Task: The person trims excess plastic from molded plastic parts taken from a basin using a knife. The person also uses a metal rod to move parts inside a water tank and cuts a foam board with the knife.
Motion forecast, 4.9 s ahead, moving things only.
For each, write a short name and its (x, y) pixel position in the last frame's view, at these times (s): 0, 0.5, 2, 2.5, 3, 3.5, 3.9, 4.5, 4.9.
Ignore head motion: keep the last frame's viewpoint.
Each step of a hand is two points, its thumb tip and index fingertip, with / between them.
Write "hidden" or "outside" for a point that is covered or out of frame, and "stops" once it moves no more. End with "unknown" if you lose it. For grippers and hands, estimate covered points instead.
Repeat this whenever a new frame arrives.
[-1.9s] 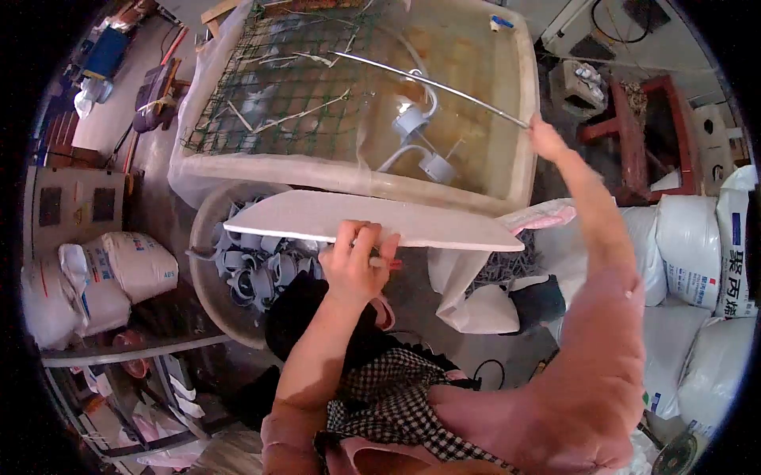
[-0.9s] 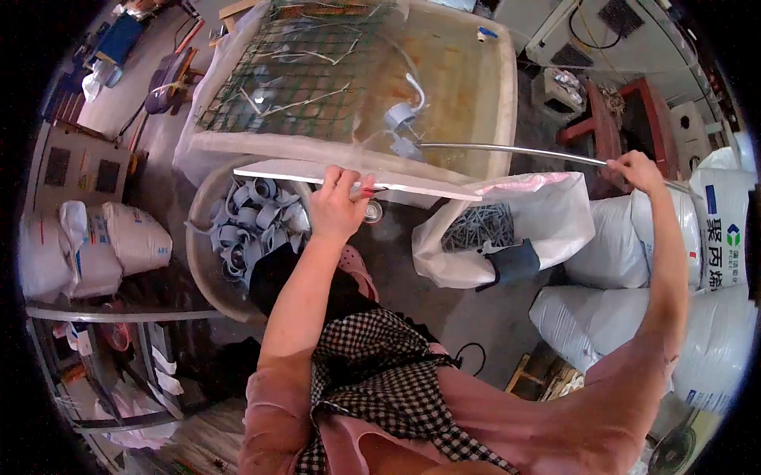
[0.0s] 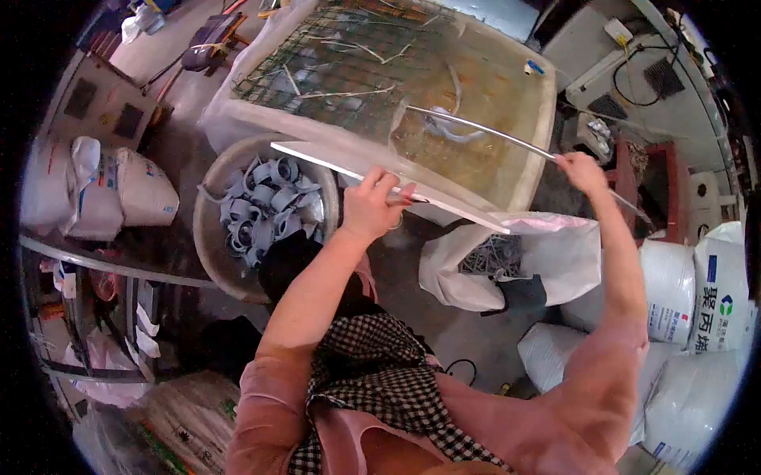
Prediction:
long metal rod: (535, 150) (602, 217) (490, 120) (432, 128) (409, 120) stops
white foam board: (392, 186) (390, 182) (407, 182) (407, 182) (409, 179) stops
right hand: (556, 159)/(564, 167) (623, 212)/(629, 224) (527, 129)/(536, 137) (496, 140)/(502, 150) (458, 131)/(463, 142) (458, 133)/(464, 139) (458, 139)/(464, 146) (465, 138)/(469, 143) (456, 135)/(459, 142)

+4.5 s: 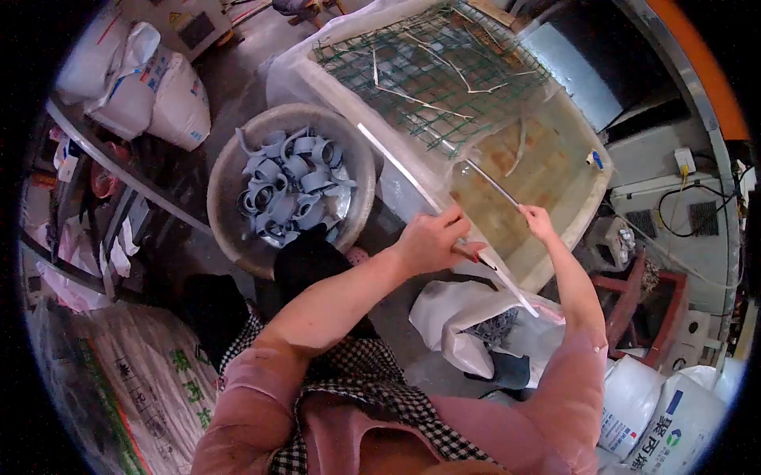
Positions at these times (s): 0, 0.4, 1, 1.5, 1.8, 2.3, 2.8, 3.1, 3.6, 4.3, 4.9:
long metal rod: (489, 179) (485, 176) (500, 183) (518, 199) (617, 278) (564, 188) (455, 168) hidden hidden hidden hidden
white foam board: (449, 217) (450, 217) (450, 217) (448, 218) (451, 214) (451, 210) (447, 210) (452, 202) (459, 198) stops
red-handled knife: (473, 255) (475, 254) (473, 253) (472, 255) (471, 252) (478, 248) (485, 243) (499, 177) (350, 182) (254, 125) (262, 118)
left hand: (476, 248)/(461, 233) (477, 246)/(463, 232) (479, 248)/(460, 233) (475, 249)/(460, 236) (471, 250)/(464, 234) (469, 248)/(463, 231) (483, 252)/(474, 230) (502, 205)/(494, 189) (345, 242)/(340, 178) (263, 191)/(256, 185) (232, 186)/(236, 186)
right hand: (518, 206)/(518, 211) (510, 200)/(509, 206) (524, 212)/(522, 218) (557, 236)/(555, 240) (633, 284)/(635, 286) (607, 258)/(608, 264) (559, 212)/(560, 205) (538, 166)/(543, 165) (336, 179)/(348, 174) (250, 131)/(262, 146) (258, 128)/(264, 139)

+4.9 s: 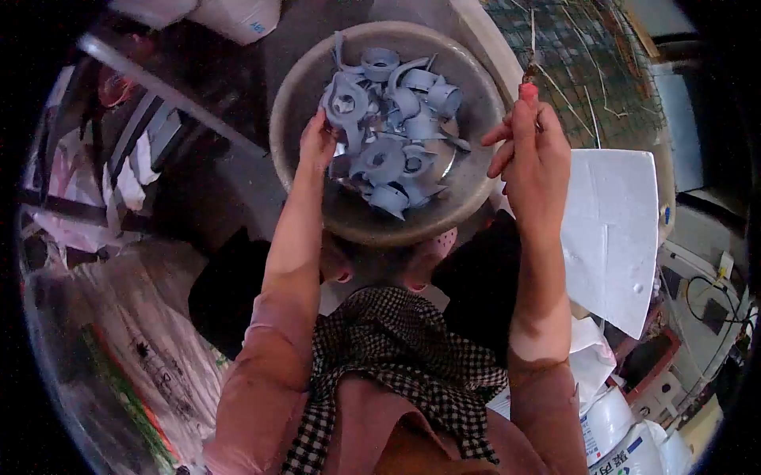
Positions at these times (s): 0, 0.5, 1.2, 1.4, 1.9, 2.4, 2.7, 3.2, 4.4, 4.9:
red-handled knife: (528, 91) (533, 103) (555, 86) (568, 93) (572, 100) (462, 105) (494, 93) (466, 97) (447, 176) hidden
gray molded plastic part with handle: hidden hidden (410, 104) (406, 95) (360, 177) (400, 165) (400, 106) (290, 95) (358, 158) (410, 172)
left hand: (323, 111)/(327, 112) (324, 162)/(322, 163) (399, 97)/(396, 104) (384, 83)/(385, 91) (380, 185)/(369, 185) (360, 207)/(379, 188) (341, 156)/(311, 103) (251, 116)/(295, 104) (241, 192)/(325, 211) (294, 195)/(367, 205)
right hand: (519, 104)/(508, 119) (526, 115)/(514, 133) (550, 95)/(535, 114) (563, 98)/(543, 121) (577, 103)/(536, 117) (432, 133)/(462, 125) (409, 122)/(439, 115) (430, 101)/(419, 112) (410, 172)/(409, 125) (422, 187)/(429, 160)

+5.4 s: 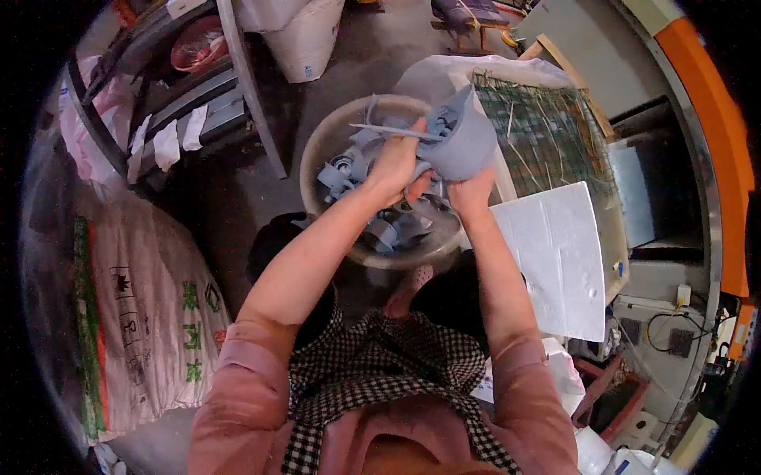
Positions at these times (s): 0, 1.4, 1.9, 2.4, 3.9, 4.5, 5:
red-handled knife: hidden (481, 186) (503, 152) (497, 142) (664, 237) (584, 197) (509, 171)
gray molded plastic part with handle: (457, 139) (457, 153) (450, 147) (453, 135) (650, 213) (579, 247) hidden
left hand: (417, 121)/(430, 146) (440, 134)/(441, 165) (440, 165)/(427, 167) (446, 164)/(420, 159) (451, 182)/(459, 147) (423, 200)/(428, 174) (391, 199)/(391, 179)
right hand: (454, 164)/(453, 154) (491, 129)/(473, 130) (498, 135)/(479, 128) (490, 130)/(474, 138) (657, 233)/(660, 230) (608, 257)/(609, 256) (507, 186)/(507, 174)

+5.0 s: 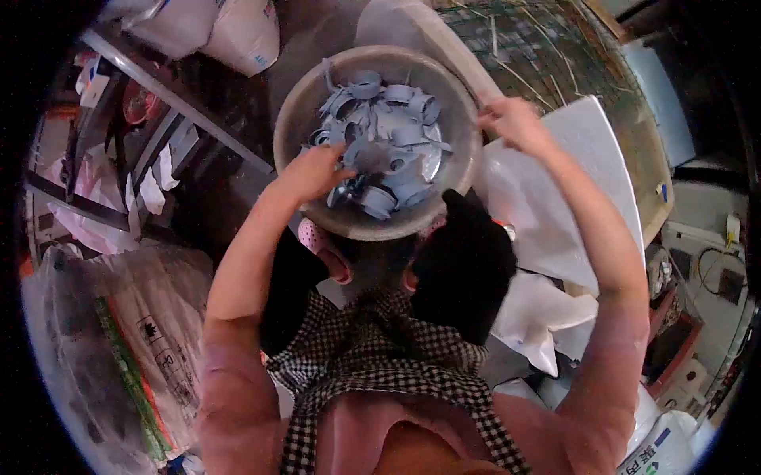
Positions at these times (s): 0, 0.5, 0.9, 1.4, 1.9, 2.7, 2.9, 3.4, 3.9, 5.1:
red-handled knife: (485, 102) (444, 79) (414, 65) (354, 84) (349, 75) hidden hidden hidden hidden (403, 88)
gray molded plastic part with handle: (424, 109) (406, 102) (382, 99) (293, 136) (260, 118) (257, 118) (269, 124) (285, 131) (292, 128) (302, 125)
left hand: (344, 180)/(340, 156) (290, 169)/(283, 149) (311, 150)/(295, 144) (291, 134)/(270, 102) (254, 128)/(285, 124) (228, 126)/(273, 124) (238, 130)/(284, 137) (241, 132)/(281, 153) (228, 131)/(276, 139) (285, 121)/(306, 114)
right hand: (486, 123)/(485, 107) (409, 137)/(402, 123) (400, 88)/(412, 90) (335, 110)/(352, 103) (317, 108)/(320, 105) (324, 105)/(327, 101) (316, 126)/(313, 103) (320, 147)/(308, 123) (333, 153)/(319, 130) (399, 90)/(415, 96)

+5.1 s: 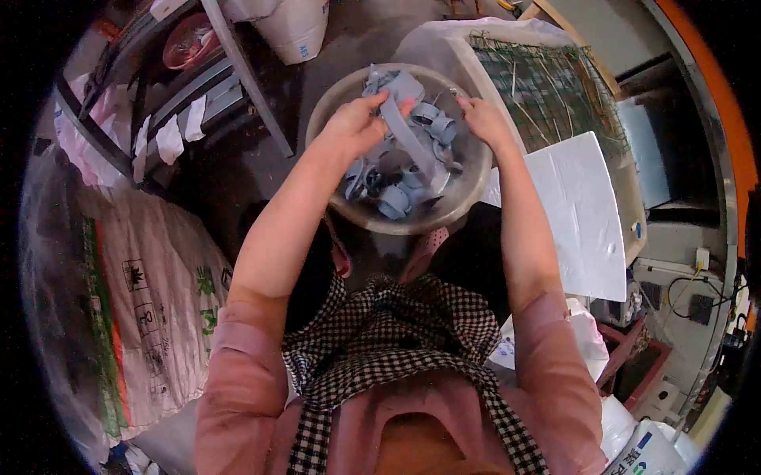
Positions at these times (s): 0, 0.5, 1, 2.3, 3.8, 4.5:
long metal rod: hidden hidden hidden (578, 213) (616, 344) (609, 233)
white foam board: (568, 216) (568, 216) (568, 216) (560, 236) stops
red-handled knife: (460, 99) (488, 88) (487, 78) (599, 255) (598, 248) (604, 250)
gray molded plastic part with handle: hidden hidden hidden (636, 233) (646, 258) hidden
gray molded plastic part with handle: (398, 95) (409, 99) (409, 122) (648, 256) (641, 263) (601, 209)
left hand: (378, 89)/(391, 92) (402, 115)/(377, 85) (403, 141)/(384, 111) (595, 249)/(600, 240) (591, 250)/(597, 238) (590, 245)/(598, 235)
right hand: (460, 99)/(465, 108) (490, 95)/(495, 103) (480, 91)/(478, 91) (581, 299)/(587, 294) (620, 379)/(614, 387) (622, 276)/(617, 285)

